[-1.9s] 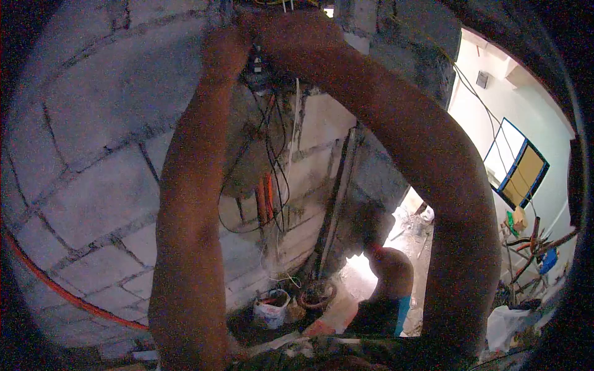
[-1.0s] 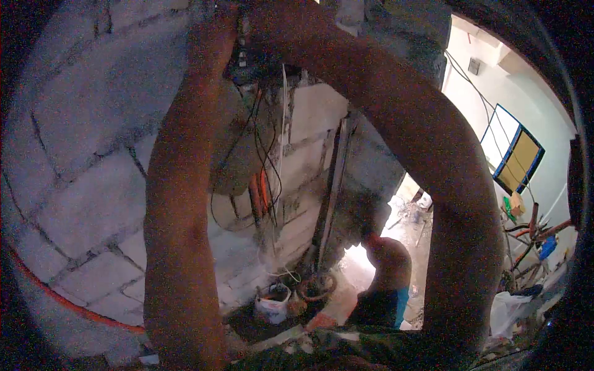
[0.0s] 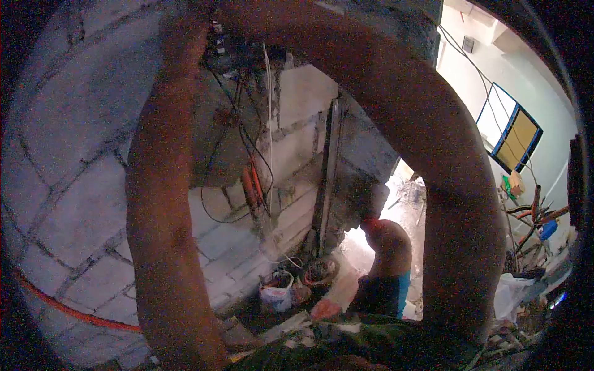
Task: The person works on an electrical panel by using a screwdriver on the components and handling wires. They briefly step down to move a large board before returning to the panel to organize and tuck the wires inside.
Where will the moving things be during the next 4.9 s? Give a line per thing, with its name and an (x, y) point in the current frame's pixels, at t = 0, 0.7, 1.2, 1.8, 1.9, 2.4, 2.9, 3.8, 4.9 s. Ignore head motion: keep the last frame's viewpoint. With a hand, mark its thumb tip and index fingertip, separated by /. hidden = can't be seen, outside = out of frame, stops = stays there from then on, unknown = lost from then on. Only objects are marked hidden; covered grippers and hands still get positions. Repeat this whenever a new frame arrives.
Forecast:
left hand: (198, 24)/(184, 24) (206, 10)/(187, 16) (207, 16)/(189, 20) (201, 9)/outside (202, 15)/(206, 4) (197, 8)/outside (206, 20)/(201, 12) (199, 10)/(191, 11) (196, 18)/(190, 7)
right hand: (231, 14)/(234, 6) (230, 17)/(232, 12) (229, 17)/(229, 11) (242, 13)/(245, 8) (243, 15)/(247, 10) (242, 12)/(249, 7) (217, 12)/(224, 6) (215, 18)/(220, 8) (232, 15)/(236, 8)

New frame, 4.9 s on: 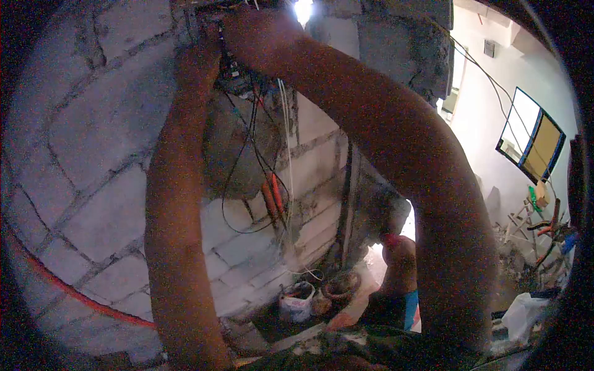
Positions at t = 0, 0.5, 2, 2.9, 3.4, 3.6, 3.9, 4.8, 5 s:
left hand: (216, 38)/(209, 27) (213, 69)/(213, 58) (223, 25)/(217, 14) (213, 26)/(207, 15) (246, 48)/(226, 42) (230, 46)/(212, 41) (227, 47)/(212, 41) (240, 35)/(226, 33) (238, 39)/(229, 36)
right hand: (244, 37)/(248, 30) (255, 50)/(250, 40) (267, 2)/outside (220, 3)/outside (216, 60)/(211, 25) (283, 224)/(260, 194) (321, 262)/(307, 234) (325, 279)/(310, 254) (326, 279)/(313, 257)

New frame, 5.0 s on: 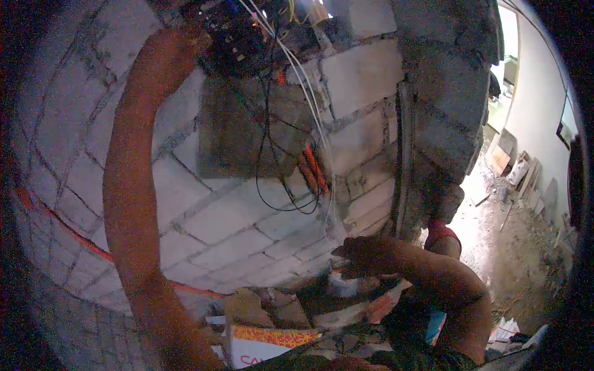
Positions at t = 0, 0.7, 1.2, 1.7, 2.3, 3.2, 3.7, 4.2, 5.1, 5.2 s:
yellow-handled screwdriver: (195, 42) (181, 35) (177, 33) (176, 36) (179, 33) (183, 31) (182, 35) (197, 22) (186, 34) (195, 34)
left hand: (206, 34)/(202, 31) (209, 31)/(194, 31) (203, 28)/(192, 30) (206, 30)/(196, 30) (209, 24)/(198, 25) (211, 19)/(199, 26) (206, 28)/(200, 28) (226, 13)/(208, 15) (211, 19)/(194, 28) (216, 23)/(198, 26)

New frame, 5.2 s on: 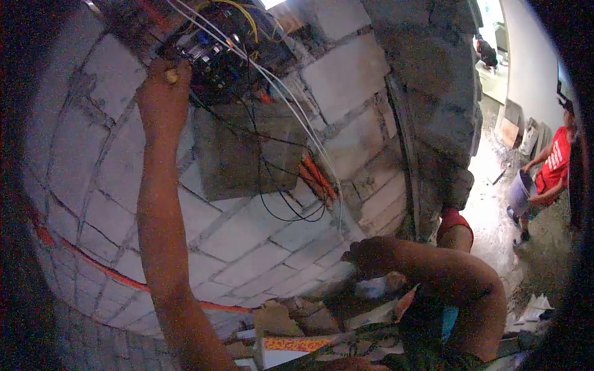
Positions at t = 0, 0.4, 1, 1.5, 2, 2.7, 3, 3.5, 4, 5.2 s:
yellow-handled screwdriver: (172, 75) (173, 78) (173, 77) (185, 79) (168, 77) (171, 74) (146, 97) (285, 211) (349, 216) (357, 205)
bunch of black wires: (260, 154) (260, 154) (260, 154) (260, 154) (260, 154) (260, 154) (260, 154) (260, 154) (260, 154) (248, 187)
left hand: (187, 62)/(173, 67) (190, 70)/(179, 64) (187, 61)/(174, 67) (195, 73)/(188, 65) (185, 61)/(175, 65) (187, 67)/(177, 65) (168, 79)/(156, 85) (286, 236)/(278, 227) (347, 240)/(339, 231) (240, 193)/(242, 181)
right hand: (354, 276)/(349, 258) (352, 281)/(345, 259) (353, 276)/(344, 254) (355, 279)/(346, 256) (358, 280)/(352, 257) (353, 281)/(348, 259) (353, 277)/(348, 255) (338, 279)/(338, 256) (354, 248)/(351, 226) (343, 220)/(346, 213)

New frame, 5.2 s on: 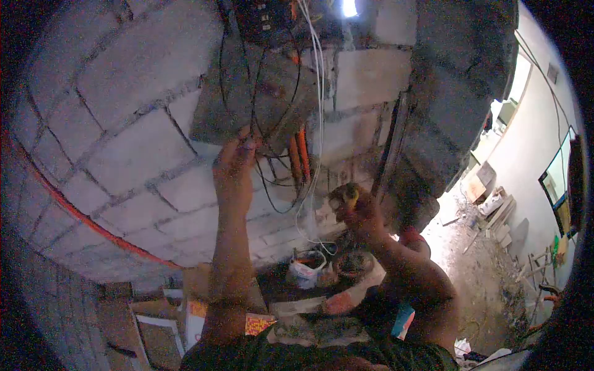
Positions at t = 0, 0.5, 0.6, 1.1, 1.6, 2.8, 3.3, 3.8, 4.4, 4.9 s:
yellow-handled screwdriver: (351, 193) (342, 201) (343, 201) (351, 207) (327, 209) (318, 202) (419, 105) hidden (350, 3) (383, 68)
bunch of black wires: (254, 137) (274, 112) (280, 107) (268, 193) (213, 224) (241, 242) (259, 221) (331, 80) (171, 56) (257, 126)
left hand: (246, 140)/(248, 129) (263, 94)/(261, 87) (266, 89)/(271, 83) (284, 198)/(283, 196) (212, 238)/(222, 231) (227, 236)/(239, 237) (177, 176)/(147, 148) (248, 199)/(247, 150) (124, 24)/(122, 1) (259, 118)/(260, 134)
right hand: (334, 204)/(336, 197) (325, 213)/(327, 204) (327, 212)/(326, 204) (328, 214)/(328, 203) (308, 218)/(308, 213) (302, 220)/(298, 217) (391, 110)/(386, 108) outside (330, 29)/(346, 27) (356, 57)/(354, 59)

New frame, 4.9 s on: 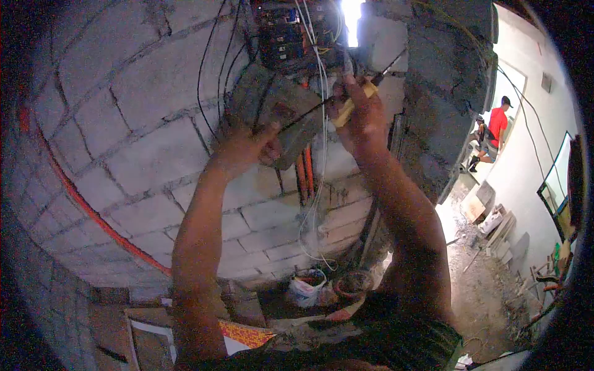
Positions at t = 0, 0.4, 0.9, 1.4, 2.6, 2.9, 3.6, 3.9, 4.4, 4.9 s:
yellow-handled screwdriver: (369, 88) (352, 113) (306, 88) (280, 108) (371, 96) (368, 60) outside outside (236, 17) (231, 11)
bunch of black wires: (275, 131) (251, 111) (191, 54) (214, 45) (281, 131) (272, 115) (249, 15) (207, 6) outside outside
left hand: (276, 125)/(274, 141) (240, 94)/(232, 94) (174, 15)/(177, 21) (200, 42)/(208, 44) (222, 90)/(230, 86) (207, 66)/(208, 66) (260, 16)/(251, 7) (209, 13)/(210, 17) (209, 21)/(213, 23) (212, 29)/(227, 22)
right hand: (349, 80)/(348, 82) (325, 123)/(330, 123) (279, 93)/(284, 93) (253, 116)/(258, 104) (351, 88)/(345, 88) (338, 65)/(336, 57) (281, 2)/outside outside (213, 27)/(246, 21) (236, 27)/(244, 14)

